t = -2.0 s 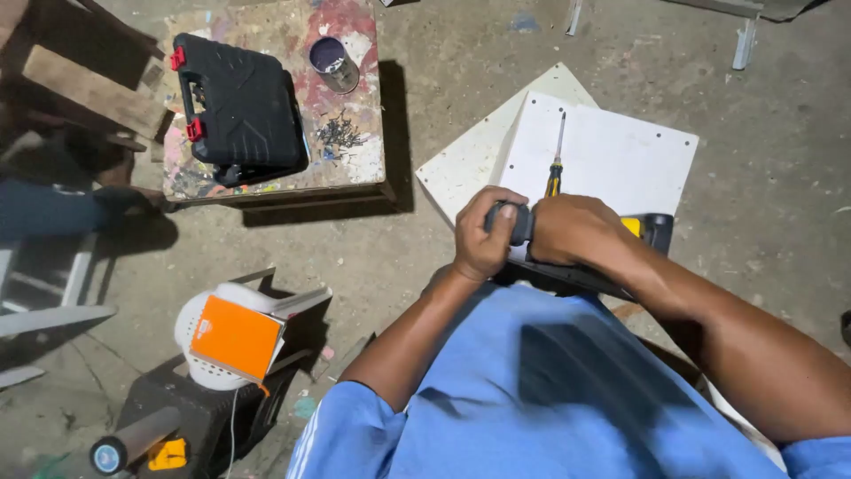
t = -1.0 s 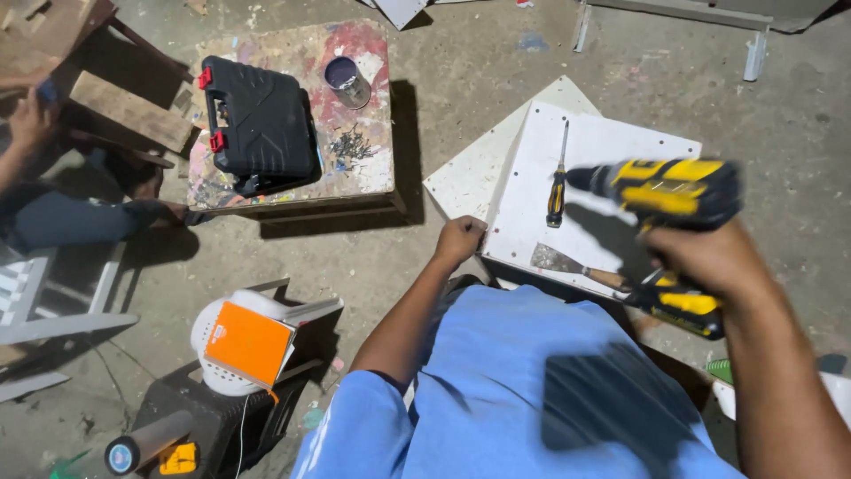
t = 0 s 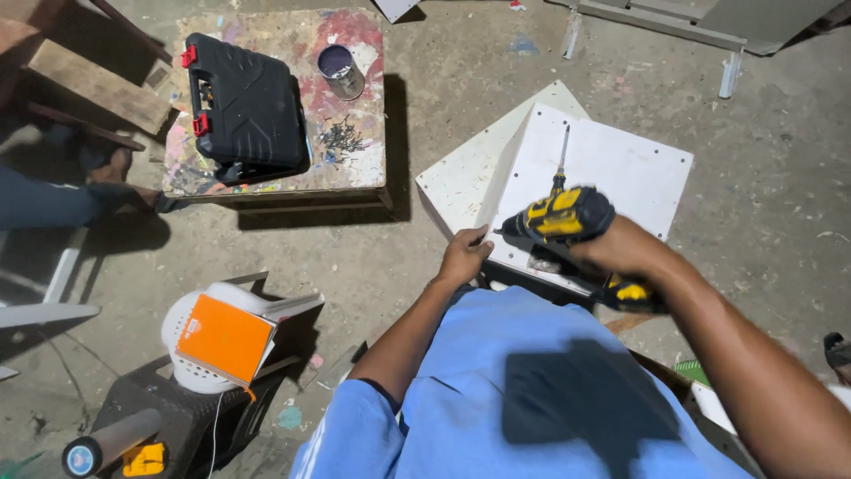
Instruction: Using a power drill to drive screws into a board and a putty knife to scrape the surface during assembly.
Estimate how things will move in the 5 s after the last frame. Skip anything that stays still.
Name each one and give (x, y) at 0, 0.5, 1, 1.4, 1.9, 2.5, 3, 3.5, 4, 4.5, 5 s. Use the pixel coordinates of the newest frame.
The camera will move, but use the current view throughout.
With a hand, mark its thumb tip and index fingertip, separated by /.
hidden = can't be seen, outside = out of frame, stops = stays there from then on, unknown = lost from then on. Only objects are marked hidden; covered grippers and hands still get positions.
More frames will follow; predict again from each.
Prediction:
yellow and black cordless drill: (574, 233) (560, 215) (557, 205) (555, 229) (556, 215) (600, 206) (728, 266) (761, 299) (717, 220) (605, 170) (597, 167)
yellow and black screwdriver: (560, 170) (560, 170) (560, 170) (560, 170) (560, 170) (560, 170) (560, 170) (603, 190) (586, 209) stops
left hand: (492, 245)/(487, 228) (490, 249)/(484, 229) (493, 250)/(487, 229) (494, 250)/(487, 227) (490, 242)/(483, 220) (495, 229)/(488, 225) (513, 219)/(507, 204) (576, 232)/(584, 225) (465, 170)/(465, 164) (617, 122)/(617, 101) (596, 120)/(594, 108)
right hand: (549, 249)/(552, 228) (562, 236)/(559, 224) (549, 230)/(565, 221) (551, 249)/(564, 238) (552, 233)/(563, 225) (564, 235)/(564, 190) (688, 265)/(690, 280) (721, 290)/(718, 293) (677, 217)/(685, 191) (573, 176)/(590, 182) (548, 172)/(571, 171)

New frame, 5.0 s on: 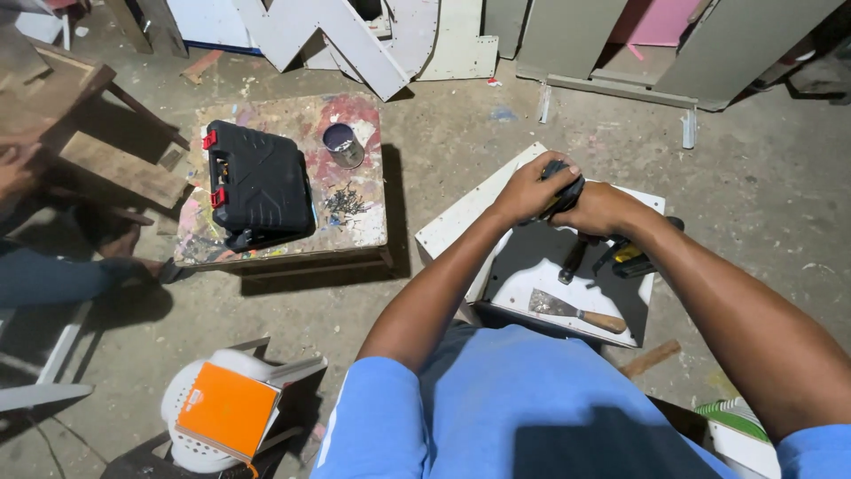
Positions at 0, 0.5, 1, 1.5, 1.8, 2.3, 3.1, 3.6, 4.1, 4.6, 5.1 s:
yellow and black cordless drill: (585, 210) (586, 204) (581, 201) (580, 200) (577, 189) (559, 216) (575, 220) stops
left hand: (579, 170)/(575, 161) (578, 163)/(573, 156) (571, 165)/(564, 159) (568, 165)/(561, 160) (566, 161)/(554, 158) (545, 159)/(549, 160) (554, 156)/(560, 157) (552, 153)/(559, 153) (554, 157)/(560, 157) (550, 151)/(555, 150) (552, 149)/(559, 149)
right hand: (542, 218)/(562, 215) (541, 213)/(565, 212) (539, 207)/(570, 213) (539, 206)/(571, 212) (536, 206)/(561, 205) (530, 230)/(548, 238) (550, 228)/(558, 231) (545, 227)/(554, 230) (543, 225)/(552, 230) (550, 221)/(558, 225) (549, 222)/(559, 225)

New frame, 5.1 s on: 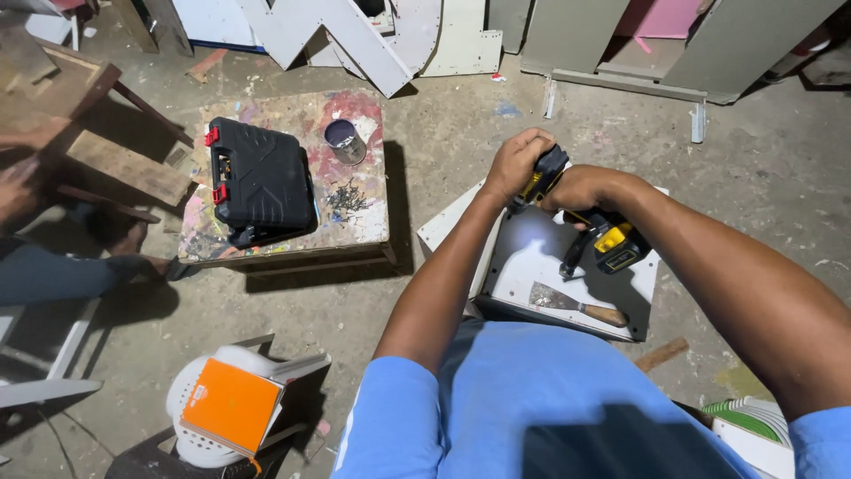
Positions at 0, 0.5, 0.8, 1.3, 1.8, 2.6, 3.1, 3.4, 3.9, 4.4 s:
yellow and black cordless drill: (577, 205) (578, 202) (576, 203) (579, 208) (672, 211) (761, 322) (749, 311) (748, 310) (737, 301) (745, 274)
left hand: (552, 139)/(558, 139) (549, 138)/(555, 137) (545, 139)/(551, 141) (555, 143)/(559, 143) (520, 187)/(511, 181) (505, 227)/(502, 224) (507, 220)/(498, 225) (522, 215)/(512, 227) (517, 221)/(516, 229) (518, 225)/(516, 232)
right hand: (548, 213)/(558, 216) (549, 207)/(562, 215) (545, 210)/(560, 215) (552, 215)/(565, 221) (644, 226)/(645, 235) (732, 324)/(726, 322) (715, 312)/(718, 319) (712, 314)/(714, 320) (736, 330)/(727, 311) (743, 299)/(748, 297)

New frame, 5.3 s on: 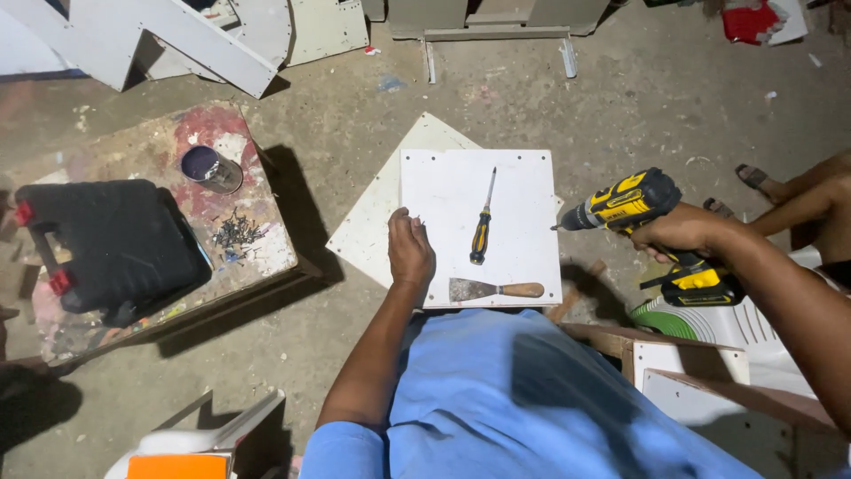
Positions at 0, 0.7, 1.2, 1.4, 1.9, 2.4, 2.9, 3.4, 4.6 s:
yellow and black cordless drill: (645, 220) (653, 229) (633, 215) (625, 209) (646, 205) (723, 218) (699, 197) (567, 223) (453, 267)
left hand: (414, 220)/(415, 224) (400, 218)/(395, 216) (519, 211)/(531, 213) (539, 220)/(534, 214) (557, 233)/(553, 224) (539, 224)/(535, 223) (548, 219)/(543, 219) (409, 181)/(420, 185) (446, 279)/(422, 252)
right hand: (641, 247)/(648, 249) (644, 254)/(653, 259) (640, 245)/(652, 245) (621, 228)/(638, 236) (645, 233)/(649, 235) (723, 246)/(720, 240) (690, 224)/(694, 217) (569, 245)/(568, 199) (522, 247)/(527, 250)

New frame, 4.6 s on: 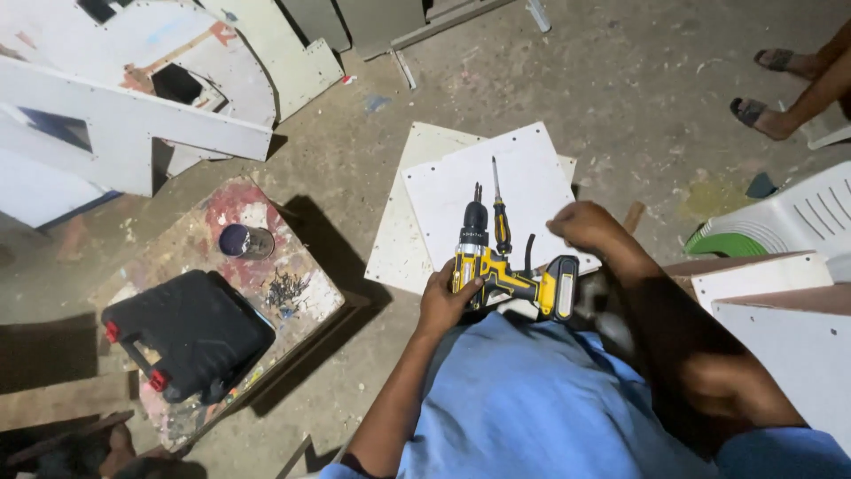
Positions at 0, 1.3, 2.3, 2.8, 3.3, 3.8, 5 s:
wooden-handled putty knife: hidden (763, 241) (614, 215) (592, 215) (590, 202) (598, 211) (583, 220)
left hand: (487, 281)/(457, 261) (449, 259)/(443, 257) (560, 240)/(557, 231) (562, 231)/(555, 223) (558, 229)/(567, 210) (565, 230)/(574, 196) (559, 235)/(553, 216)
right hand: (551, 225)/(557, 225) (778, 212)/(716, 174) (583, 197)/(589, 188) (576, 204)/(577, 217) (579, 183)/(592, 198) (595, 202)/(589, 200) (569, 206)/(579, 208)

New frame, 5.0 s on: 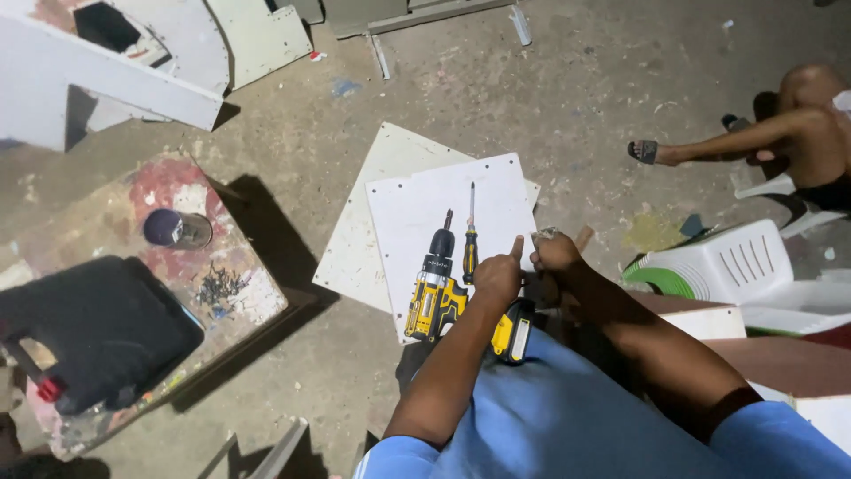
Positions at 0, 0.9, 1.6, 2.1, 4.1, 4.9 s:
wooden-handled putty knife: (547, 259) (562, 252) (622, 246) (559, 233) (559, 238) (514, 250)
left hand: (522, 273)/(518, 252) (533, 271)/(531, 236) (529, 269)/(533, 237) (533, 275)/(507, 230) (526, 273)/(508, 229) (387, 255)/(373, 255)
right hand: (532, 238)/(541, 239) (531, 226)/(557, 225) (607, 214)/(603, 225) (558, 236)/(560, 232) (567, 209)/(570, 208) (490, 226)/(487, 225)

